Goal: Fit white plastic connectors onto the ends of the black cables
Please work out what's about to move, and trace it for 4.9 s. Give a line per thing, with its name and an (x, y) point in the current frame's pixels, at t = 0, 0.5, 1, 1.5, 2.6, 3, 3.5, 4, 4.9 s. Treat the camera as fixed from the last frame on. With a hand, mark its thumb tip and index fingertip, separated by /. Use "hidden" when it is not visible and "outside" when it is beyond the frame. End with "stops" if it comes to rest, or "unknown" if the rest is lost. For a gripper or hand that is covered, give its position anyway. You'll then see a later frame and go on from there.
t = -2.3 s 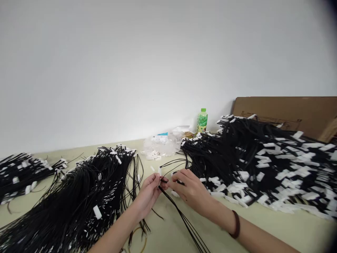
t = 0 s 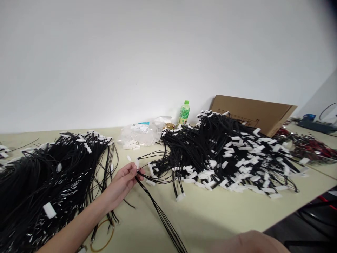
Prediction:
small white plastic connector: (137, 164) (137, 164) (138, 165) (138, 166) (139, 167) (139, 167) (141, 169) (142, 171) (134, 164)
left hand: (138, 167)/(138, 171) (137, 168)/(137, 172) (137, 168)/(138, 172) (139, 168)/(142, 172) (140, 168)/(143, 172) (141, 168)/(143, 173) (144, 171)/(144, 177) (145, 173)/(145, 178) (137, 170)/(136, 169)

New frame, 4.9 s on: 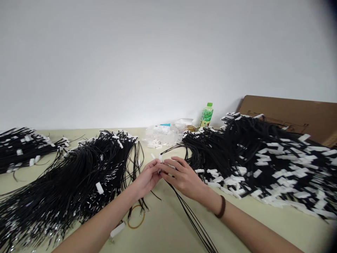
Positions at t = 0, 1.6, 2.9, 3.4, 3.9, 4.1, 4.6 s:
left hand: (164, 165)/(162, 164) (160, 159)/(161, 162) (163, 162)/(162, 164) (166, 165)/(165, 166) stops
right hand: (165, 177)/(162, 175) (167, 186)/(156, 189) (204, 143)/(199, 145) (181, 164)/(178, 164) (178, 167)/(176, 167) stops

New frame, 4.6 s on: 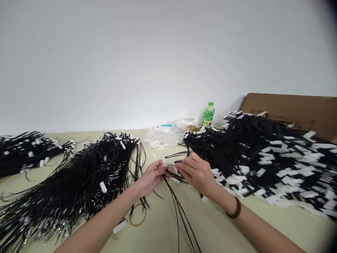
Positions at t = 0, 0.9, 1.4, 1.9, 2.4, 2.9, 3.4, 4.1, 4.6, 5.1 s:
right hand: (178, 167)/(176, 167) (176, 169)/(175, 171) (176, 169)/(175, 171) (171, 183)/(168, 185) (188, 153)/(183, 156) (188, 158)/(185, 160) (180, 166)/(180, 171) (180, 166)/(184, 174) stops

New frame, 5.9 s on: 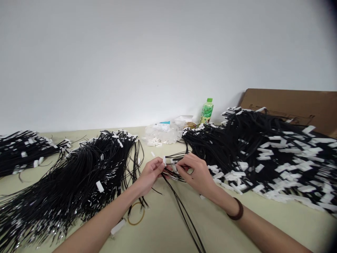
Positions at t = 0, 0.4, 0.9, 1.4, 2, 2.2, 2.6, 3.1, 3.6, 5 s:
small white plastic connector: (164, 161) (165, 162) (158, 155) (160, 155) (158, 155) (159, 155) (161, 156) stops
left hand: (167, 163)/(168, 166) (169, 165)/(168, 169) (161, 159)/(161, 161) (163, 161)/(163, 160) (161, 158)/(159, 162) (162, 159)/(161, 162) (163, 160)/(162, 163) (163, 160)/(162, 163) (164, 160)/(163, 163) (164, 161)/(163, 166)
right hand: (178, 164)/(180, 171) (177, 165)/(176, 170) (171, 173)/(165, 172) (169, 174)/(165, 175) (214, 133)/(211, 132) (189, 154)/(185, 153) (182, 160)/(179, 161) (181, 161)/(178, 163) (181, 162)/(178, 163) (167, 180)/(166, 180)

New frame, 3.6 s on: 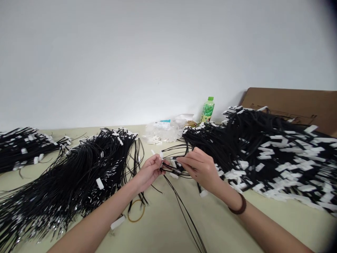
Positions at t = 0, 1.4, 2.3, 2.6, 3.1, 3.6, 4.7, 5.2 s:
right hand: (181, 160)/(178, 161) (167, 178)/(165, 178) (171, 171)/(164, 170) (191, 147)/(186, 147) (197, 143)/(193, 140) (179, 160)/(181, 165) (176, 163)/(175, 167) (170, 175)/(168, 176)

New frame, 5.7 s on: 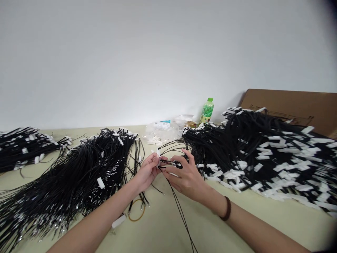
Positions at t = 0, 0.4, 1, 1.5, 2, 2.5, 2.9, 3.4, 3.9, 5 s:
bunch of black cables: (171, 173) (170, 171) (172, 165) (173, 166) (173, 166) (173, 171) stops
left hand: (161, 157)/(160, 158) (160, 156)/(160, 159) (161, 156)/(160, 160) (162, 158)/(160, 161) (162, 158)/(160, 160) (164, 160)/(165, 163) stops
right hand: (168, 174)/(164, 174) (173, 168)/(168, 168) (193, 149)/(188, 145) (182, 159)/(179, 159) (182, 159)/(178, 159) (176, 164)/(174, 166) stops

